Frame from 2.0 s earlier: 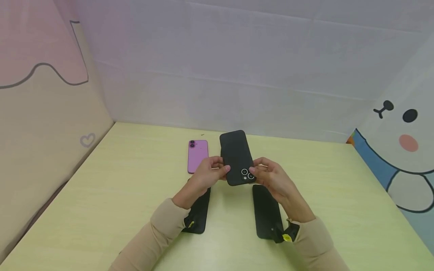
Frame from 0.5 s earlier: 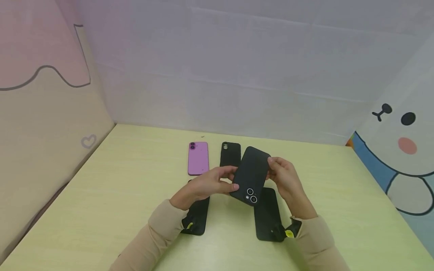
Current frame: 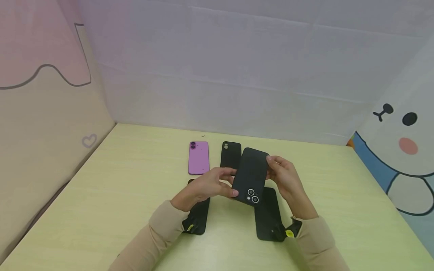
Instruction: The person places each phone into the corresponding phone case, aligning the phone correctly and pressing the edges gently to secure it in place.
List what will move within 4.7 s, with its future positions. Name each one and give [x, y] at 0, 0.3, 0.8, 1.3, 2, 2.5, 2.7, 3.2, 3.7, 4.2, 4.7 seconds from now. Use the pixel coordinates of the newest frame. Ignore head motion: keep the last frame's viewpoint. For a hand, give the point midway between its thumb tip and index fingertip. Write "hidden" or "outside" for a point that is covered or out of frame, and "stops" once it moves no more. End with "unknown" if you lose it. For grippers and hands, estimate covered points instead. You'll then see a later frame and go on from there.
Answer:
black-cased phone with silver camera rings: [250, 177] [248, 177] [242, 178] [236, 189] [235, 200] [235, 202] stops
left hand: [238, 184] [235, 184] [231, 187] [228, 195] [227, 208] [227, 212] [227, 215] [223, 218] [223, 216] stops
right hand: [265, 160] [260, 160] [257, 167] [262, 174] [264, 184] [262, 191] stops

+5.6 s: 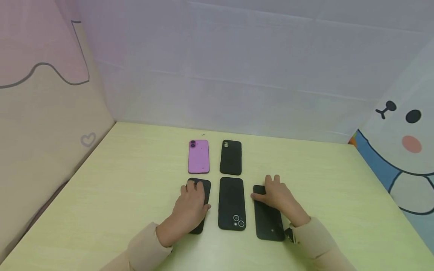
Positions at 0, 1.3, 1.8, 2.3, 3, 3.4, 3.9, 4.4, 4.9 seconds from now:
black phone case: [204, 195] [200, 202] [200, 207] [195, 208] [196, 206] [196, 203] [199, 192] [202, 184] [206, 175]
black phone with dark camera lenses: [269, 214] [269, 214] [270, 215] [270, 215] [268, 215] [267, 211] [263, 187] [260, 175] [257, 168]
left hand: [204, 200] [201, 197] [198, 195] [194, 187] [195, 184] [195, 182] [195, 175] [195, 169] [194, 162]
right hand: [259, 191] [264, 190] [265, 191] [267, 191] [267, 190] [269, 185] [275, 171] [275, 169] [270, 171]

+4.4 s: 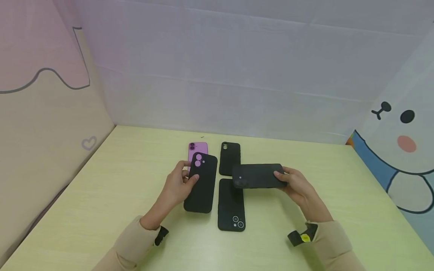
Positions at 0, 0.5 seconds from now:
black phone case: [201, 183] [204, 174]

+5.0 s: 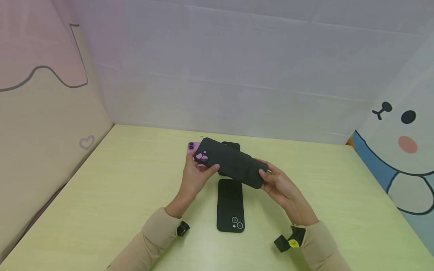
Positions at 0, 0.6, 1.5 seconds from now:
black phone case: [223, 159] [228, 162] [230, 166]
black phone with dark camera lenses: [254, 172] [237, 166] [231, 167]
left hand: [207, 158] [213, 163] [215, 166]

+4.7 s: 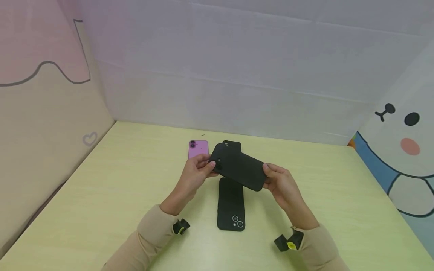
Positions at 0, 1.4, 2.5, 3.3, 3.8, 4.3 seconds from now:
black phone case: [238, 167] [235, 165] [235, 168] [234, 165] [233, 163] [228, 163]
black phone with dark camera lenses: [238, 167] [235, 165] [235, 168] [234, 165] [233, 163] [228, 163]
right hand: [259, 165] [254, 167] [257, 170] [257, 168] [255, 169] [244, 175]

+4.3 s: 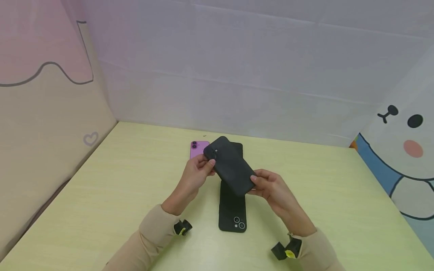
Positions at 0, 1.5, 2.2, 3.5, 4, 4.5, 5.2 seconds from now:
black phone case: [231, 166] [236, 162] [241, 170] [252, 171] [249, 171] [243, 170] [244, 165]
black phone with dark camera lenses: [231, 166] [236, 162] [241, 170] [252, 171] [249, 171] [243, 170] [244, 165]
left hand: [214, 161] [226, 172] [227, 173] [228, 177] [225, 176] [218, 166] [221, 168]
right hand: [248, 177] [243, 181] [249, 176] [269, 160] [270, 161] [264, 165] [264, 164]

